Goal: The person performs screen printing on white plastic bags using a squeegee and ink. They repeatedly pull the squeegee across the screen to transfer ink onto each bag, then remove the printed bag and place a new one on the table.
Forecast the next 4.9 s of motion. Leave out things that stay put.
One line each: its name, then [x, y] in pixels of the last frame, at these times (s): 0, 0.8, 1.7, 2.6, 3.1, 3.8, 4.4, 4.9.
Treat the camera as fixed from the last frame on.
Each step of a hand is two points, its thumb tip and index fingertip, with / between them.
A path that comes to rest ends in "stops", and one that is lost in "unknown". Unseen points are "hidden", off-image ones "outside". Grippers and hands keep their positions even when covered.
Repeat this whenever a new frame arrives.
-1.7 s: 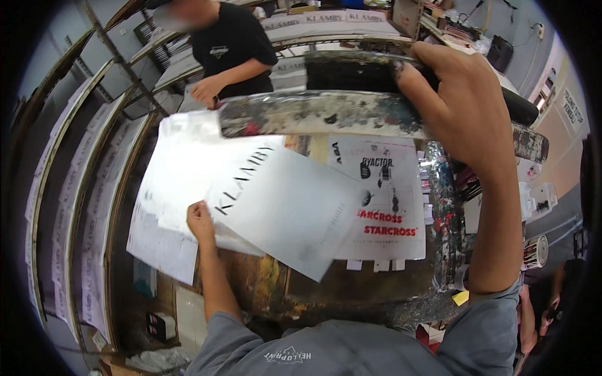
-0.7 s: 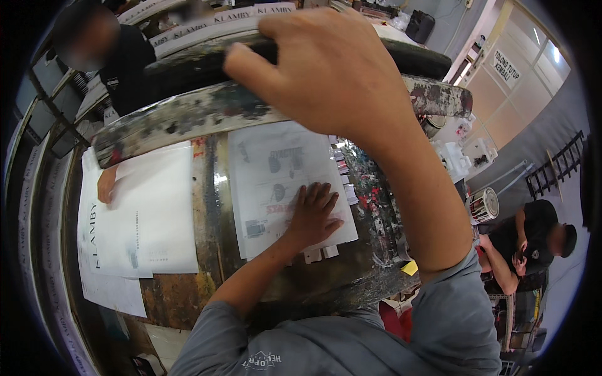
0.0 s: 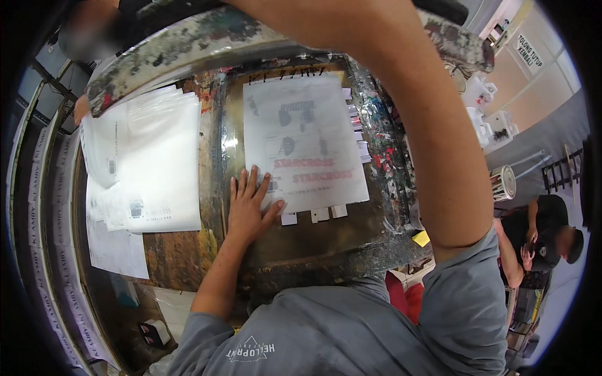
wooden screen printing frame: [273, 38] [300, 137] [297, 135] [253, 37] [242, 2] [266, 51] [287, 21] [298, 26]
black ink-covered squeegee: [314, 133] [319, 207] [298, 92] outside outside [309, 12] outside outside
white plastic bag: [303, 143] hidden hidden [293, 143] [274, 131] [107, 184] stops
white plastic bag: hidden hidden hidden hidden hidden [175, 154] [299, 140] [305, 139]
left hand: [279, 205]/[264, 176] [253, 245]/[221, 224] [255, 253]/[215, 223] [222, 105]/[219, 105] [206, 105]/[206, 109] [139, 198]/[126, 186] [349, 182]/[339, 142] [288, 190]/[266, 160]
right hand: outside/[306, 1] [305, 224]/[305, 204] [277, 102]/[289, 91] outside outside [252, 10]/[302, 6] outside outside/[306, 5]

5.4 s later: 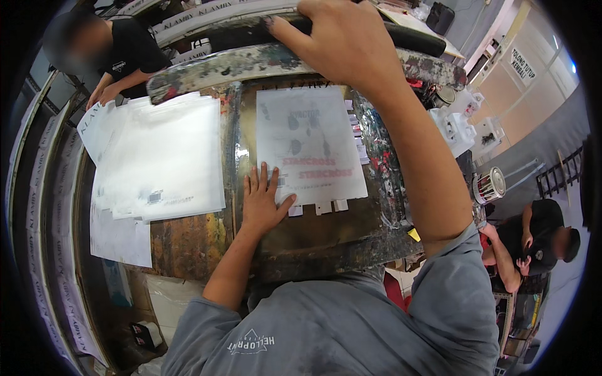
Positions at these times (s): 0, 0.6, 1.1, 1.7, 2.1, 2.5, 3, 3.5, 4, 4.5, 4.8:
wooden screen printing frame: [301, 64] [310, 122] [309, 142] [306, 141] [308, 137] [308, 114] [283, 18] [289, 42] [293, 68] [315, 48] [320, 36]
black ink-covered squeegee: [325, 30] [330, 143] [319, 176] [302, 83] [321, 170] [336, 130] outside [316, 10] [325, 35] [321, 10] [325, 55]
white plastic bag: [309, 146] [304, 195] [304, 195] [304, 195] [304, 195] [304, 195] [310, 152] [224, 162] [136, 162] stops
white plastic bag: hidden hidden hidden hidden hidden hidden hidden hidden [193, 158] [308, 149] [309, 149]
left hand: [293, 197]/[273, 168] [237, 189]/[213, 159] [264, 244]/[231, 216] [265, 247]/[226, 213] [262, 235]/[224, 205] [215, 176]/[181, 156] [261, 100]/[256, 91] [154, 179]/[157, 186] [181, 190]/[172, 170] [335, 185]/[334, 152] [347, 185]/[345, 155]
right hand: [277, 18]/[313, 25] [300, 152]/[311, 118] [306, 190]/[307, 174] [285, 90]/[294, 84] [299, 178]/[308, 165] [302, 141]/[317, 124] outside [280, 3]/[309, 5] [286, 28]/[316, 27] [277, 11]/[311, 22] [281, 4]/[319, 22]

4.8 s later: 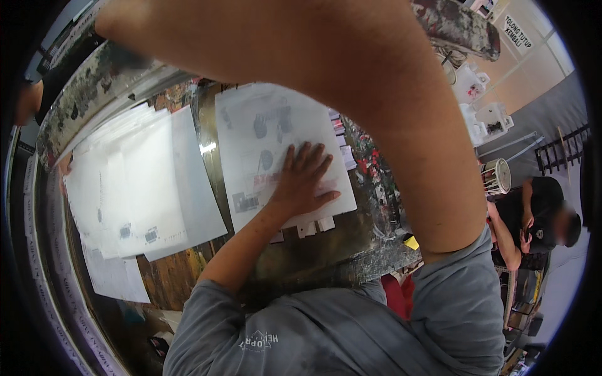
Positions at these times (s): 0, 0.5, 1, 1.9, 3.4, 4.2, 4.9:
wooden screen printing frame: [245, 38] [215, 82] [272, 156] [284, 152] hidden [240, 100] [266, 56]
black ink-covered squeegee: [263, 66] [291, 159] [305, 205] [270, 70] hidden [275, 46] outside
white plastic bag: [282, 158] [280, 162] hidden hidden [255, 180] [138, 210] [103, 253]
white plastic bag: [193, 183] [193, 183] [193, 183] [193, 183] [193, 183] [193, 183] [279, 159]
left hand: [333, 194]/[327, 157] [266, 220]/[251, 190] [216, 249]/[186, 217] [252, 280]/[203, 245] [214, 96]/[215, 91] [105, 256]/[100, 259] [335, 195]/[324, 159]
right hand: [150, 11]/[243, 11] [136, 15]/[236, 15] [277, 220]/[285, 190] [244, 84]/[256, 75] unknown

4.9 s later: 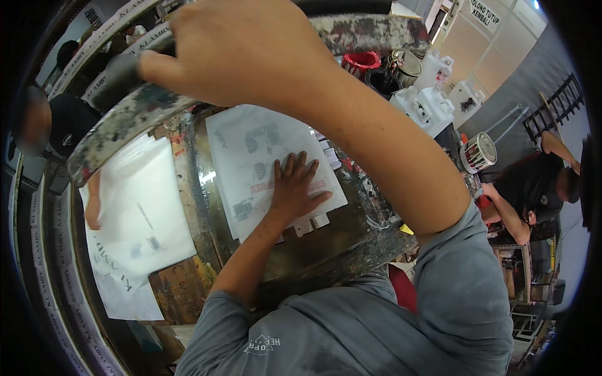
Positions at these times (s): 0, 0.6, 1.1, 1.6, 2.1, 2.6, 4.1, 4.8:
wooden screen printing frame: [240, 75] [216, 88] [240, 104] [275, 161] [272, 165] [277, 163] [275, 49] [238, 92]
black ink-covered squeegee: [240, 28] [242, 46] [244, 60] [302, 228] [253, 105] [279, 171] [230, 14] [224, 61]
white plastic bag: [271, 169] [273, 164] [277, 174] hidden hidden hidden [235, 174] [156, 228]
left hand: [327, 196]/[312, 164] [274, 229]/[253, 206] [224, 213]/[182, 195] [251, 268]/[219, 257] [255, 280]/[220, 264] [240, 270]/[203, 255] [193, 115]/[189, 110] [169, 193]/[159, 184]
right hand: [165, 60]/[214, 53] [159, 46]/[220, 54] [175, 97]/[208, 43] [287, 243]/[291, 228] [233, 118]/[243, 108] [254, 184]/[261, 168] [153, 74]/[182, 47] [151, 109]/[189, 80]

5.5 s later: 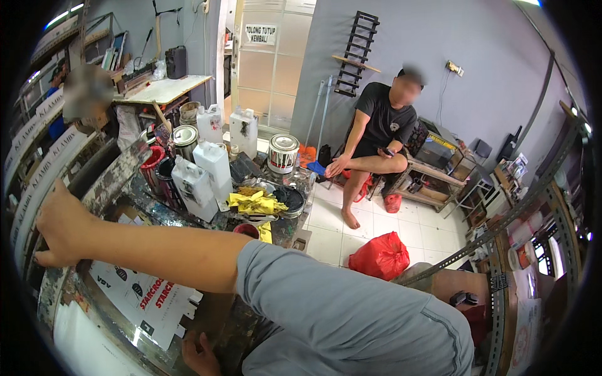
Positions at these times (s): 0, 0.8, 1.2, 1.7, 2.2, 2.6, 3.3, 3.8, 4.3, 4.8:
wooden screen printing frame: [89, 226] [82, 227] [67, 240] [73, 222] [62, 240] [78, 223] [133, 269] [147, 279] [146, 281] [135, 276]
black ink-covered squeegee: [71, 207] [71, 213] [55, 196] [53, 190] [37, 214] [59, 216] [163, 295] [149, 281] [105, 238] [173, 301]
white plastic bag: [85, 348] [85, 348] [90, 367] [136, 280] [133, 279] [144, 293] hidden hidden hidden hidden
left hand: [206, 333]/[196, 330] [154, 361]/[147, 357] [135, 354]/[118, 343] [194, 276]/[165, 256] [172, 329]/[151, 321] [169, 330]/[149, 322] [159, 364]/[139, 361] [203, 372]/outside [201, 373]/outside [176, 366]/[150, 372]
right hand: [48, 261]/[56, 228] [44, 244]/[63, 218] [32, 235]/[48, 205] [26, 239]/[39, 216] unknown

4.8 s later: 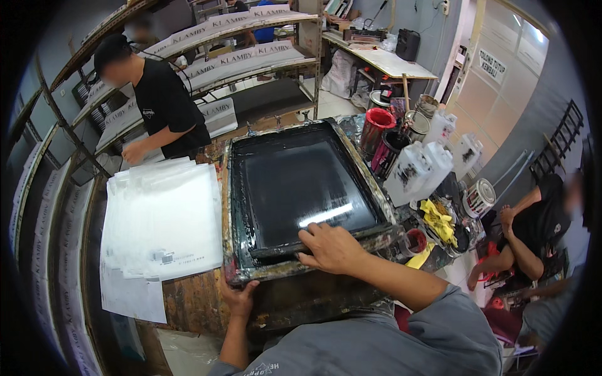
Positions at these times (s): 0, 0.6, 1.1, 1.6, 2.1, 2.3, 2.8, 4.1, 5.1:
wooden screen printing frame: [303, 197] [279, 127] [281, 116] [283, 131] [292, 155] [292, 153] [290, 156] [305, 147] [292, 133]
black ink-covered squeegee: [322, 242] [290, 94] [289, 84] [300, 112] [304, 140] [301, 144] [304, 146] [294, 120] [291, 107]
white plastic bag: hidden [299, 205] [280, 201] [173, 229] [165, 245] [165, 245] [165, 245] hidden hidden
white plastic bag: hidden hidden hidden hidden hidden hidden [168, 233] [187, 236] [307, 197]
left hand: [256, 280]/[223, 263] [242, 168]/[238, 162] [217, 175]/[215, 181] [130, 245]/[127, 251] [286, 297]/[273, 289] [285, 296]/[272, 288] [286, 297]/[272, 288] [191, 241]/[188, 230] [329, 233]/[325, 212]
right hand: [301, 254]/[309, 237] [253, 99]/[283, 97] [250, 95]/[280, 92] [253, 125]/[280, 117] [256, 158]/[282, 145] [257, 161]/[281, 149] [255, 159]/[280, 147] [225, 151]/[256, 142] [247, 105]/[284, 111]

